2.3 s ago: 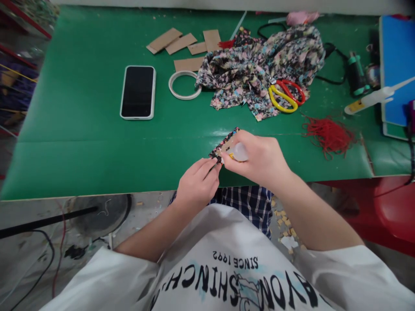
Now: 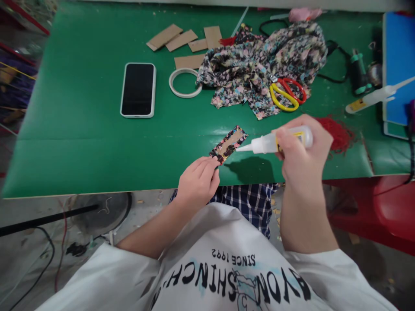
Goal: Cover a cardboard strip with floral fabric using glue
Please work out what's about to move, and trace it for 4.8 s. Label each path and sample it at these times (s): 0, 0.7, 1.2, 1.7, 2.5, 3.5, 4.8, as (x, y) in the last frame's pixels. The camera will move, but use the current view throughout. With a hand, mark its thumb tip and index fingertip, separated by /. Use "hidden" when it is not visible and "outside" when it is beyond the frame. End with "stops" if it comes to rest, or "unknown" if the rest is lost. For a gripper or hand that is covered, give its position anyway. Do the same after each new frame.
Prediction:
small white glue bottle with yellow label: (280, 141) (270, 141) (276, 149) (287, 154) (298, 150) (319, 144) (359, 126)
cardboard strip edged with floral fabric: (229, 145) (238, 143) (238, 143) (238, 143) (238, 143) (238, 143) (229, 144)
left hand: (217, 171)/(223, 164) (245, 157)/(251, 137) (274, 146)/(282, 134) (291, 172)/(337, 161) (301, 188)/(358, 176) (283, 181)/(345, 172) (218, 127)/(227, 135)
right hand: (276, 129)/(281, 140) (288, 129)/(269, 141) (278, 135)/(261, 147) (288, 144)/(270, 137) (302, 151)/(288, 125) (332, 145)/(336, 112) (371, 108)/(361, 113)

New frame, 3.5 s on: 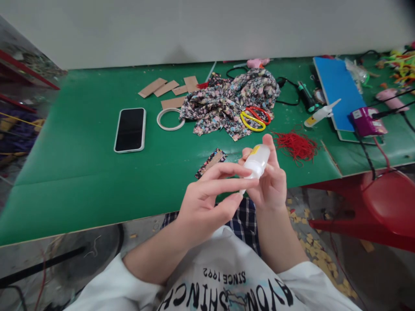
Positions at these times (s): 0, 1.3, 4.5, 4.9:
small white glue bottle with yellow label: (256, 163) (300, 143) hidden (272, 133)
cardboard strip edged with floral fabric: (211, 163) (210, 165) (209, 168) (210, 175)
left hand: (238, 193)/(262, 183) (199, 153)/(207, 158) (215, 152)/(215, 155) (228, 163)/(225, 155)
right hand: (267, 162)/(268, 138) (303, 128)/(301, 131) (243, 125)/(253, 126) (267, 135)/(272, 129)

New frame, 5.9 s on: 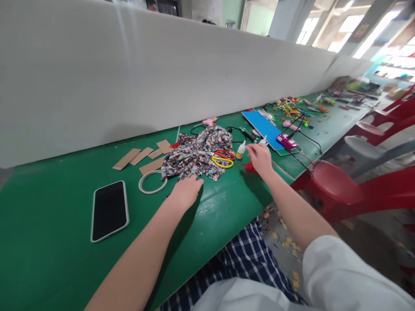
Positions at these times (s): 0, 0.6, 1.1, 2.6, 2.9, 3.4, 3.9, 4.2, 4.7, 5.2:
cardboard strip edged with floral fabric: hidden hidden hidden hidden (194, 193) (190, 188) (190, 188) (187, 189) (181, 191) (175, 193)
small bunch of red threads: hidden hidden hidden hidden hidden (255, 167) (260, 156) (262, 143) (219, 182) (211, 197)
left hand: (195, 191)/(202, 186) (206, 190)/(208, 188) (204, 190)/(207, 188) (203, 191)/(204, 186) (193, 195)/(198, 192) (187, 189)/(190, 189) (190, 188)/(192, 189) (193, 186)/(194, 185) (210, 174)/(212, 162) (211, 200)/(214, 189)
right hand: (247, 148)/(246, 149) (256, 176)/(264, 166) (261, 161)/(257, 161) (266, 153)/(265, 153) (253, 166)/(254, 157) (257, 165)/(254, 164) (266, 147)/(264, 147) (268, 139)/(266, 139) (222, 178)/(217, 175) (252, 169)/(250, 164)

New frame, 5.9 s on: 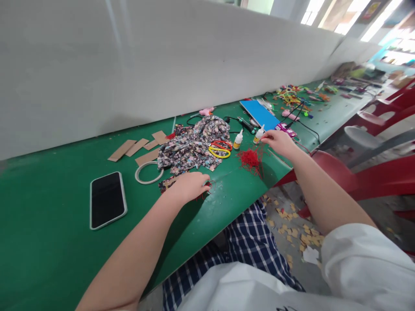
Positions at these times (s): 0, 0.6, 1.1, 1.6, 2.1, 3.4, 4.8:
small bunch of red threads: (208, 186) (201, 191) (201, 191) (202, 188) (202, 187) (205, 186) (208, 181)
left hand: (209, 186)/(209, 182) (196, 183)/(195, 171) (196, 184)/(197, 170) (199, 179)/(201, 177) (195, 178)/(197, 175) (199, 182)/(201, 172) (202, 182)/(201, 166)
right hand: (262, 140)/(260, 141) (271, 115)/(273, 117) (215, 146)/(215, 147) (204, 170)/(201, 175) (207, 172)/(204, 173) (203, 179)/(202, 180) (211, 157)/(210, 157)

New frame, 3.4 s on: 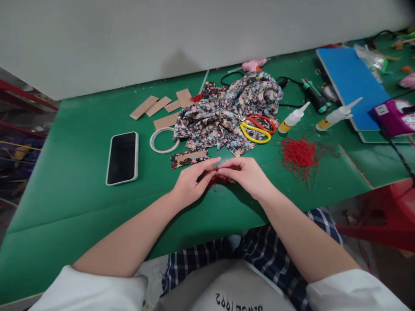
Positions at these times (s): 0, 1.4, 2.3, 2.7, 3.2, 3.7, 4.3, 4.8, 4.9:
small bunch of red threads: (220, 179) (224, 176) (221, 177) (222, 177) (224, 176) (228, 182) (240, 177) (243, 173) (244, 173)
left hand: (213, 173)/(219, 161) (216, 174)/(221, 152) (251, 140)/(254, 132) (249, 134)/(245, 132) (251, 133)/(250, 134) (240, 155)/(240, 153) (249, 167)/(246, 165) stops
right hand: (218, 171)/(217, 171) (239, 146)/(236, 145) (243, 130)/(240, 131) (266, 114)/(256, 116) (257, 126)/(258, 124) (242, 150)/(242, 150) (240, 159)/(240, 159) (246, 162)/(239, 159) (246, 166)/(240, 161)

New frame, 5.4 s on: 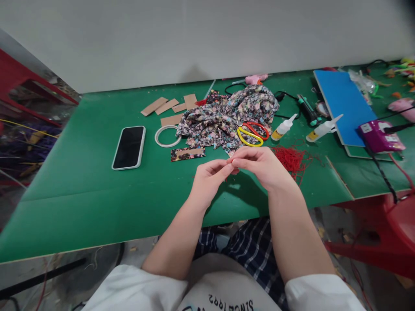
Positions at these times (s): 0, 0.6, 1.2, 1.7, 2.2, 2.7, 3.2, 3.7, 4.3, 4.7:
small bunch of red threads: (232, 170) (235, 170) (231, 172) (216, 173) (218, 176) (214, 174) (218, 173) (220, 171) (211, 170) (208, 167)
left hand: (235, 165)/(235, 167) (238, 166)/(241, 167) (232, 178)/(231, 167) (213, 174)/(211, 160) (221, 170)/(222, 153) (211, 151)/(214, 141) (225, 186)/(224, 166) (221, 167)/(221, 167) (215, 157)/(217, 158) (211, 153)/(212, 156)
right hand: (233, 163)/(231, 162) (250, 140)/(249, 142) (258, 137)/(256, 139) (259, 144)/(259, 145) (227, 183)/(222, 179) (241, 159)/(236, 158) (240, 158)/(241, 159) (231, 160)/(233, 165) (225, 161)/(226, 164) (234, 158)/(227, 155)

